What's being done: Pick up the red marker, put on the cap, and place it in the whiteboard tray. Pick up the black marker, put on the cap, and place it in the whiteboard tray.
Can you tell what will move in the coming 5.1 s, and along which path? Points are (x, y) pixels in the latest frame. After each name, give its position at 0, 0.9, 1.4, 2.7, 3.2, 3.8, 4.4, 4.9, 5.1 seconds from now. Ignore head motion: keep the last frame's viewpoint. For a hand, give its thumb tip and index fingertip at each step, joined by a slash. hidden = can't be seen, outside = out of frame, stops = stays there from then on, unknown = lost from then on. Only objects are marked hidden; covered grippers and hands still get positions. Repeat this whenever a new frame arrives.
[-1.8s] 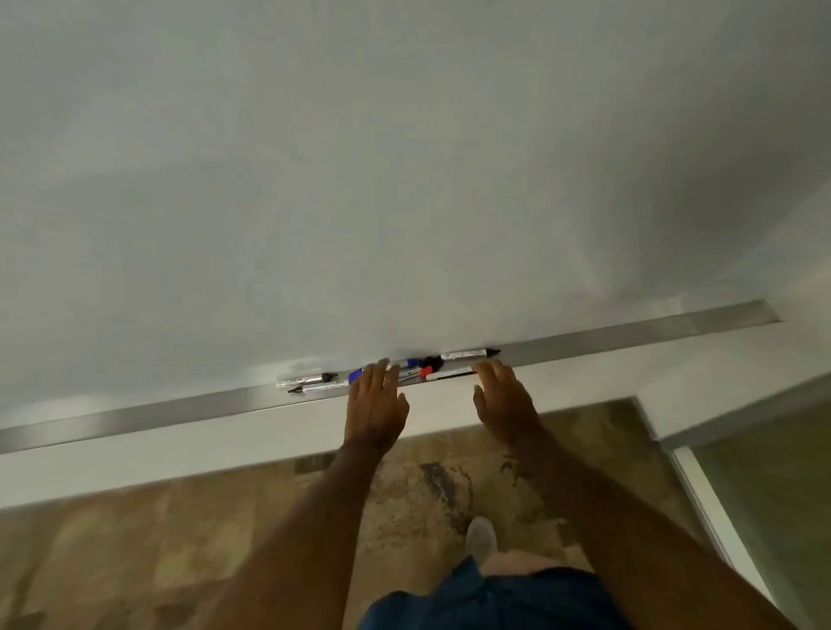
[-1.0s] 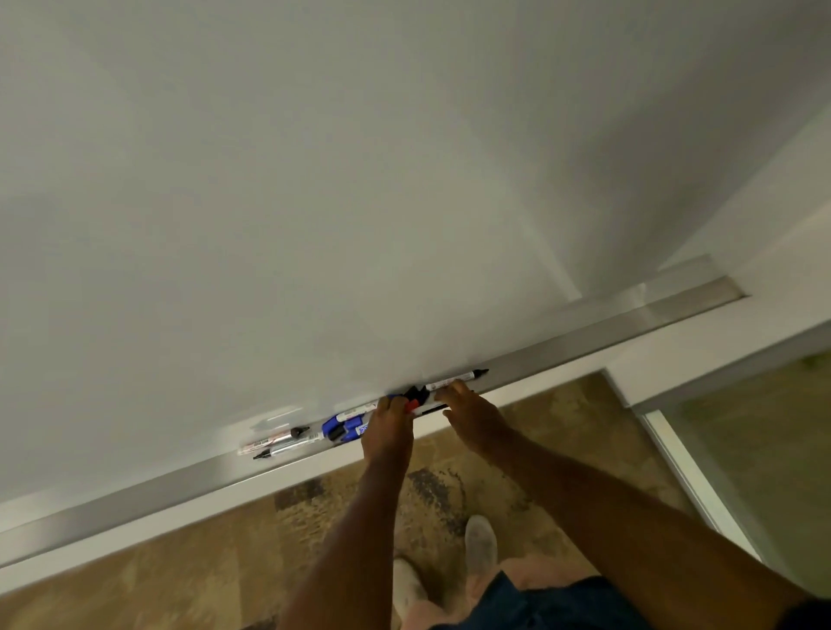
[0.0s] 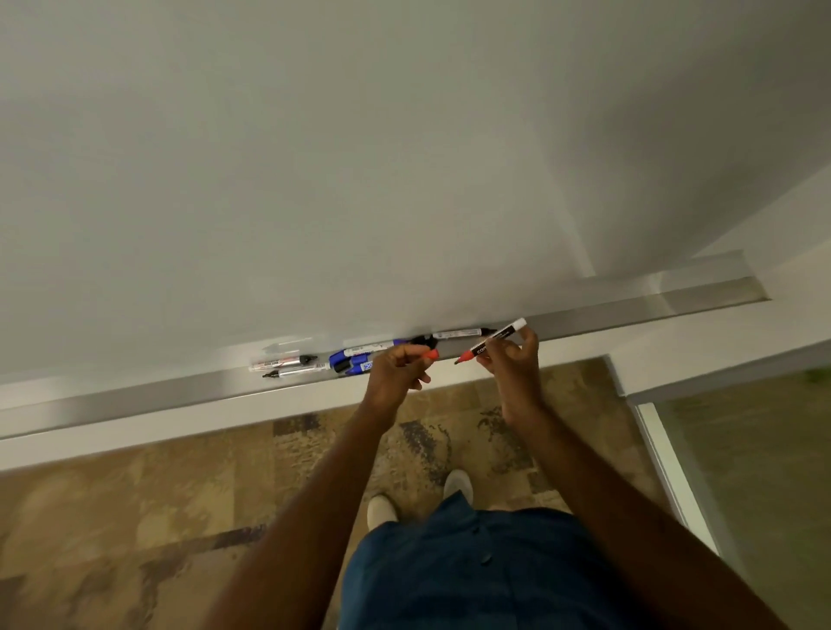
red marker: (491, 340) (477, 350) (447, 361) (535, 335) stops
red marker cap: (432, 355) (427, 355) (425, 353) (516, 340) stops
black marker with blue lettering: (461, 334) (461, 334) (461, 334) (461, 334) (457, 337) (494, 323) (478, 337) (474, 361) (474, 359)
black marker cap: (428, 343) (428, 343) (428, 343) (434, 344) (435, 343) (434, 345) (447, 342) (452, 354) (453, 356)
left hand: (427, 360)/(431, 354) (420, 359)/(424, 351) (413, 344)/(423, 346) (438, 349)/(431, 346) (438, 343)/(431, 341) (432, 352)/(432, 344) (439, 346)/(438, 342) (442, 347)/(449, 351) (446, 347)/(452, 353)
right hand: (488, 338)/(516, 324) (484, 348)/(501, 334) (459, 372)/(456, 361) (545, 331)/(542, 325) (470, 340)/(465, 331) (491, 327)/(506, 310) (489, 336)/(492, 328) (490, 361)/(484, 351) (492, 356)/(486, 348)

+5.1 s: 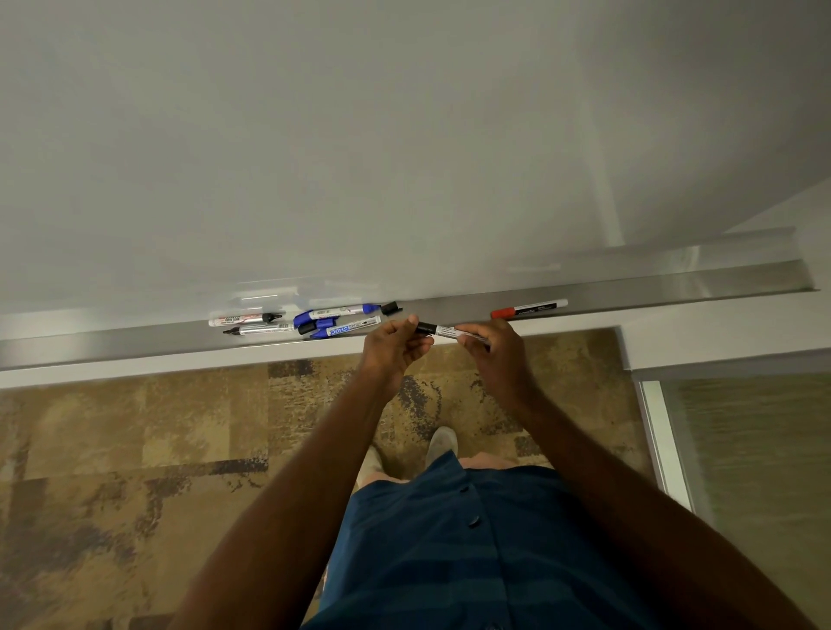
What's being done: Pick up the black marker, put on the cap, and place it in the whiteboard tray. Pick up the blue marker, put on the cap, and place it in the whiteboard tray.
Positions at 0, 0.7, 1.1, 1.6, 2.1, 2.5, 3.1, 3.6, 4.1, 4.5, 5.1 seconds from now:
black marker with blue lettering: (451, 333) (492, 298) (519, 296) (527, 299) stops
black marker cap: (425, 329) (466, 299) (495, 296) (494, 304) stops
blue marker with blue lettering: (345, 327) (345, 327) (346, 327) (344, 327) (329, 319) (288, 342) (280, 338) (294, 337) (318, 344) (355, 331) (450, 312)
blue marker cap: (326, 322) (326, 322) (326, 322) hidden hidden hidden (342, 324) (321, 339) (335, 353) (376, 339) (471, 312)
left hand: (414, 320)/(421, 326) (394, 323)/(396, 321) (356, 330)/(360, 316) (358, 332)/(366, 320) (319, 330)/(322, 323) (252, 344)/(246, 339) (235, 343)/(236, 334) (251, 343)/(255, 335) (263, 336)/(271, 336) (307, 323)/(313, 322) (344, 323)/(346, 315)
right hand: (465, 334)/(461, 323) (508, 299)/(504, 292) (538, 303)/(535, 292) (487, 315)/(487, 297) (377, 328)/(368, 320) (318, 336)/(312, 316) (334, 331)/(333, 325) (321, 347)/(322, 335) (329, 360)/(332, 347) (372, 346)/(376, 333) (467, 315)/(460, 303)

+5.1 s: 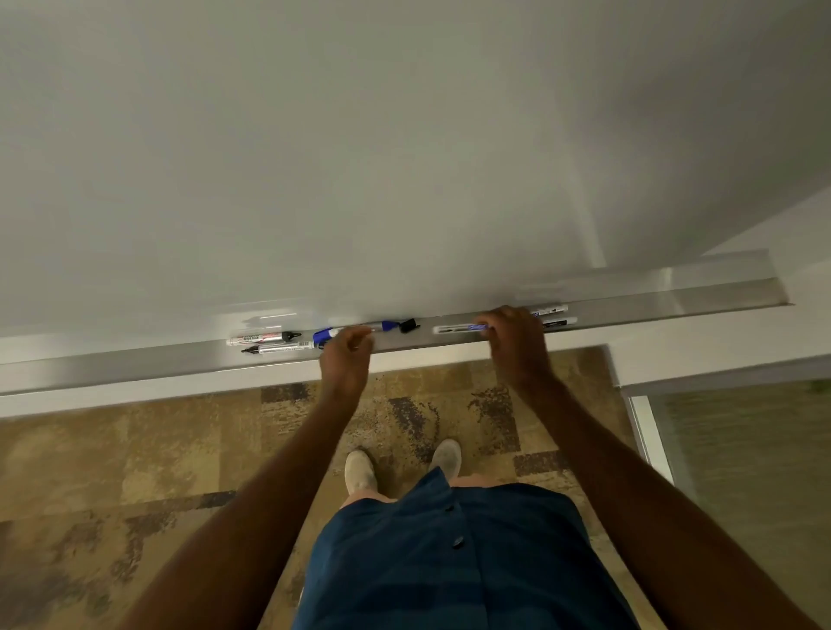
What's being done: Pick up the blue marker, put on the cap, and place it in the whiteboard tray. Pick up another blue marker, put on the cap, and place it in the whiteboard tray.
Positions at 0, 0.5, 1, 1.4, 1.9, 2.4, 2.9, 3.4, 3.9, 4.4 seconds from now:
blue marker with blue lettering: (467, 329) (526, 313) (503, 312) stops
blue marker cap: (490, 327) (512, 317) (534, 307) stops
blue marker with white barrel: (366, 327) (366, 327) (366, 327) (356, 338) (361, 342) (397, 331) (410, 347) (433, 351) (476, 341) (540, 313)
blue marker cap: (321, 336) hidden hidden hidden (315, 338) (346, 350) (369, 348) (399, 345) (449, 340) (514, 310)
left hand: (369, 339)/(369, 332) (322, 346)/(324, 337) (312, 351)/(321, 340) (320, 347)/(326, 338) (318, 345)/(317, 332) (349, 360)/(349, 345) (359, 351)/(360, 344) (387, 335)/(394, 341) (422, 334)/(426, 339) (300, 353)/(302, 341)
right hand: (487, 330)/(480, 319) (552, 320)/(543, 310) (439, 339)/(430, 330) (375, 342)/(363, 326) (371, 336)/(366, 332) (389, 337)/(401, 322) (409, 355)/(412, 345) (441, 355)/(440, 343) (495, 341)/(493, 334) (553, 311)/(556, 311)

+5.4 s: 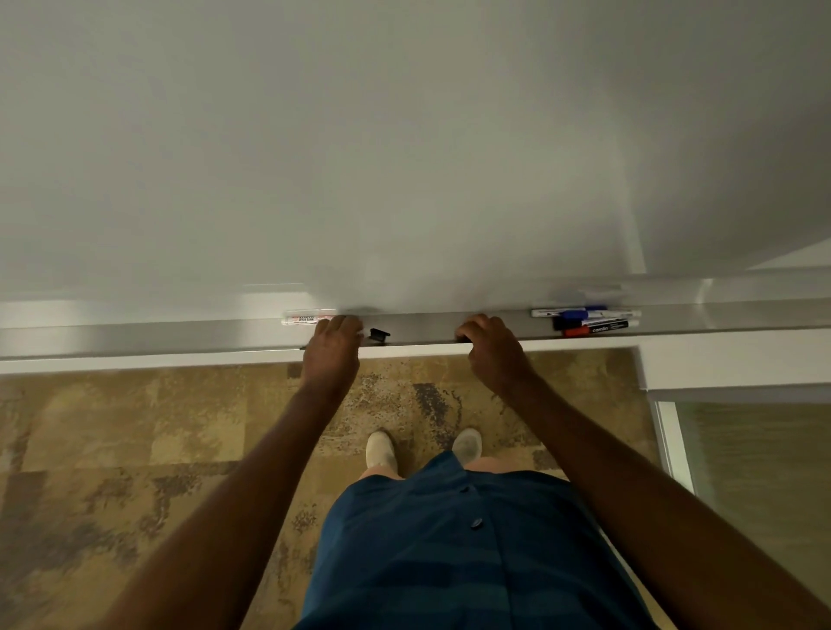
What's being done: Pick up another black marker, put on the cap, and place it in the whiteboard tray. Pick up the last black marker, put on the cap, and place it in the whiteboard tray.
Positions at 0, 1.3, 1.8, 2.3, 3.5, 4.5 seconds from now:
black marker with white barrel: (331, 342) (417, 352) (441, 343) (493, 347) (589, 309) (589, 309)
black marker cap: (464, 338) (458, 360) (474, 353) (525, 354) (619, 308) (619, 308)
black marker with red lettering: (313, 320) (313, 320) (313, 320) (313, 320) (319, 334) (334, 332)
black marker cap with clip: (378, 335) (378, 335) (378, 335) (378, 335) (378, 335) (397, 327)
left hand: (355, 337)/(357, 331) (386, 346)/(392, 345) (410, 333)/(415, 333) (458, 331)/(461, 326) (316, 348)/(324, 335) (326, 341)/(340, 332)
right hand: (482, 347)/(464, 337) (463, 369)/(460, 353) (486, 364)/(479, 351) (531, 357)/(522, 348) (543, 327)/(547, 314) (393, 332)/(394, 320)

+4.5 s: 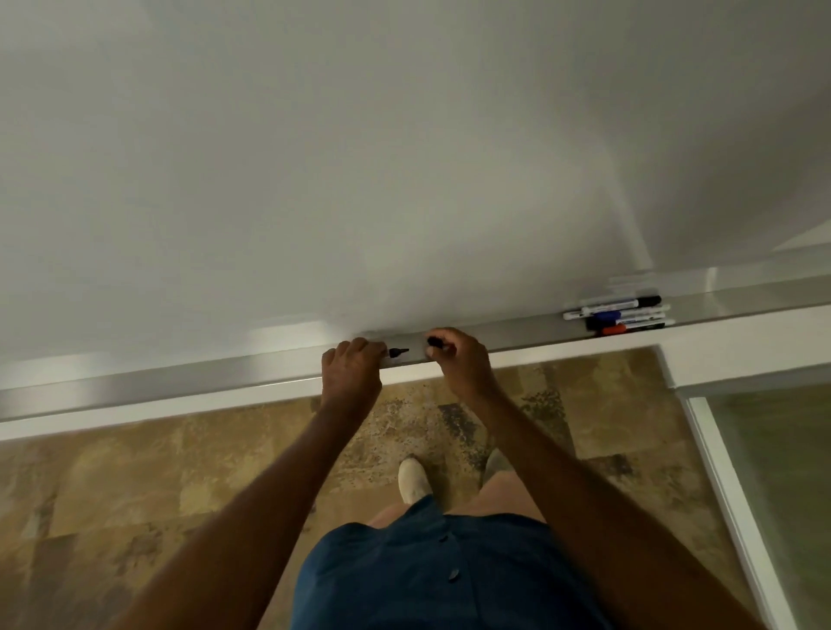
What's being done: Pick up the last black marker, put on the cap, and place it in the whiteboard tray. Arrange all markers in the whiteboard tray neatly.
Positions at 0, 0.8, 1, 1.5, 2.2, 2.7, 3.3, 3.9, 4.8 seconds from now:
black marker with white barrel: (618, 305) (618, 305) (618, 305) (618, 305) (618, 305) (618, 305) (620, 304) (609, 309) (491, 339)
black marker cap: (649, 301) (649, 301) (649, 301) (649, 301) (649, 301) (649, 301) (651, 300) (638, 303) (469, 319)
black marker with red lettering: (374, 353) (439, 357) (459, 363) (496, 364) (480, 339) (466, 349) (470, 348) (471, 348) (461, 351)
black marker cap with clip: (436, 342) (464, 353) (483, 358) (519, 358) (451, 340) hidden hidden hidden hidden
left hand: (368, 362)/(381, 352) (440, 361)/(445, 354) (460, 363)/(465, 360) (494, 362)/(499, 361) (472, 354)/(476, 355) (449, 357)/(454, 342) (447, 353)/(454, 343) (448, 356)/(455, 343) (433, 351)/(442, 347)
right hand: (434, 347)/(433, 335) (474, 354)/(469, 342) (493, 357)/(484, 348) (524, 353)/(515, 350) (505, 340)/(491, 332) (486, 345)/(470, 342) (587, 309)/(580, 317) (581, 307)/(571, 319) (506, 353)/(502, 347)

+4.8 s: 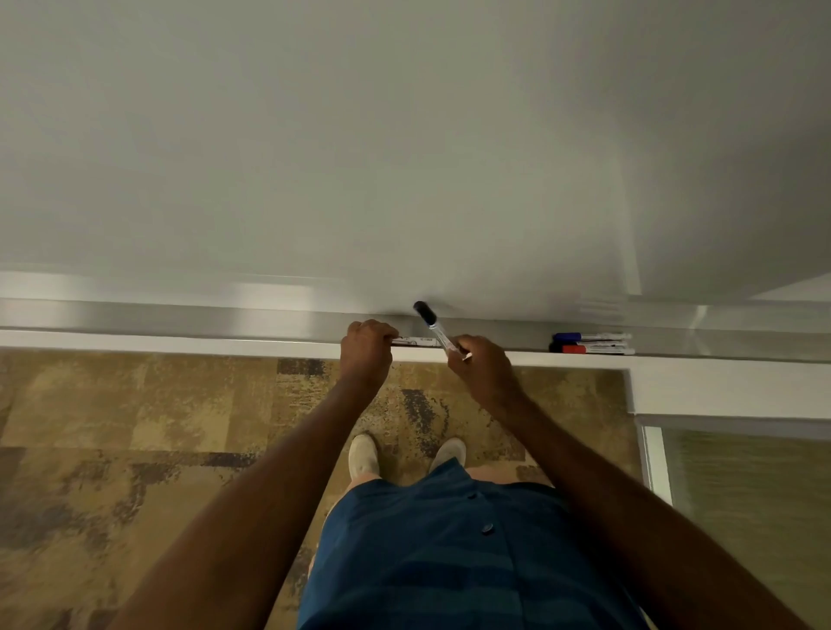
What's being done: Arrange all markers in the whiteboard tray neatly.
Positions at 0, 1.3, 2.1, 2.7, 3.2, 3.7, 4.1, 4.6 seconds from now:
red marker: (600, 349) (600, 349) (600, 349) (600, 349) (572, 350) (557, 344) (492, 348) (404, 331)
red marker cap: (573, 349) (573, 349) (573, 349) (573, 349) (561, 349) (544, 340) (483, 347) (392, 330)
black marker cap: (560, 347) (560, 347) (560, 347) (553, 346) (549, 346) (529, 344) (463, 338) (380, 331)
blue marker with blue lettering: hidden (426, 324) (473, 344) (481, 339) stops
blue marker cap: hidden (403, 321) (453, 343) stops
blue marker with white barrel: (593, 336) (593, 336) (593, 336) (593, 336) (570, 338) (526, 337) (488, 336) (423, 323)
blue marker cap: (566, 338) (566, 338) (566, 338) (566, 338) (557, 337) (532, 336) (477, 335) (389, 322)
black marker with white barrel: (441, 335) (411, 334) (408, 334) stops
black marker cap: (425, 312) (377, 330) hidden hidden hidden hidden hidden hidden
black marker with red lettering: (408, 342) (408, 342) (409, 342) (407, 341) (407, 342) (407, 341) (404, 342) (391, 341)
right hand: (450, 352)/(450, 345) (464, 338)/(456, 325) (493, 353)/(480, 337) (532, 349)/(529, 337) (576, 357)/(570, 332) (548, 350)/(542, 333) (486, 351)/(487, 328) (410, 334)/(407, 320)

